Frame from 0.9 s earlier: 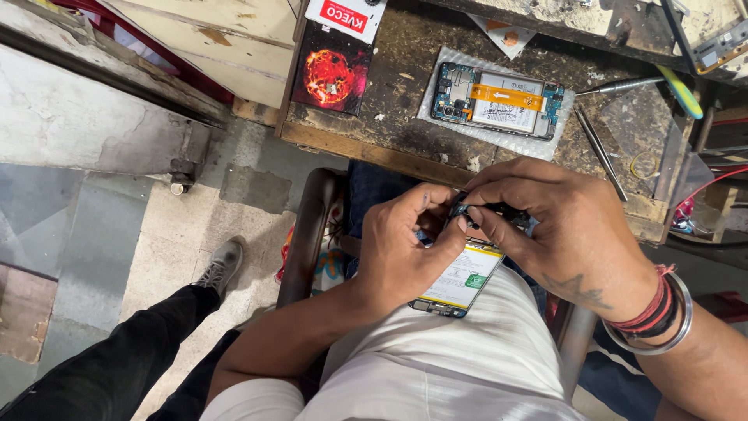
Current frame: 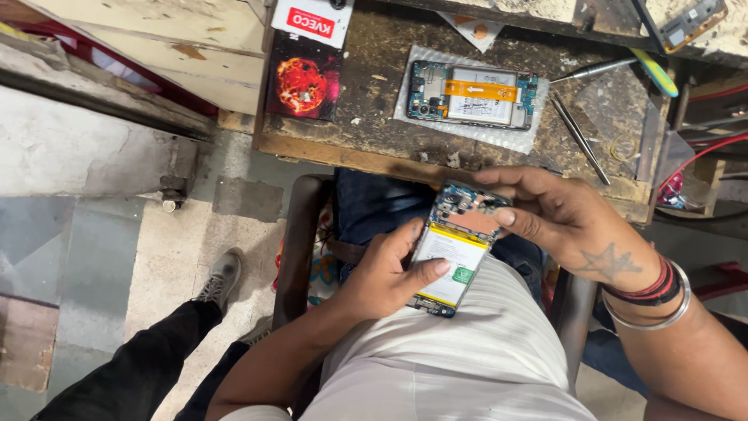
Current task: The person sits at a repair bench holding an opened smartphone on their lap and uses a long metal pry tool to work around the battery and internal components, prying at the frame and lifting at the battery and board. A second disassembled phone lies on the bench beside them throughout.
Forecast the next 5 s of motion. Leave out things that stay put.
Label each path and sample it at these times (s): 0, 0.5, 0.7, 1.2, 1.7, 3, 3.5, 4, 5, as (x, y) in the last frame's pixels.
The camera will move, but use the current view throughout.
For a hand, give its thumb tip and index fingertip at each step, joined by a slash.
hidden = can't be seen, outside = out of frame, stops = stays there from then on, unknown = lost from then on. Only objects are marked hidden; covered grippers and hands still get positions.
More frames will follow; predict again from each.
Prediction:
opened smartphone with yellow-edged white battery: (456, 250) (436, 235) (449, 207) (459, 124) (435, 108) (433, 92) stops
long metal pry tool: (580, 138) (580, 138) (580, 138) (580, 138) (580, 138) (664, 139) (602, 131) (595, 134) (593, 138)
left hand: (449, 264)/(453, 227) (428, 236)/(437, 182) (420, 211)/(431, 165) (448, 190)/(421, 88) (425, 133)/(423, 110) (466, 158)/(449, 97) stops
right hand: (504, 217)/(481, 182) (505, 216)/(478, 210) (520, 195)/(494, 188) (539, 157)/(519, 142) (579, 147)/(588, 146) (618, 126)/(629, 127) (585, 127)/(595, 127) (581, 130)/(591, 130) (573, 134)/(582, 132)

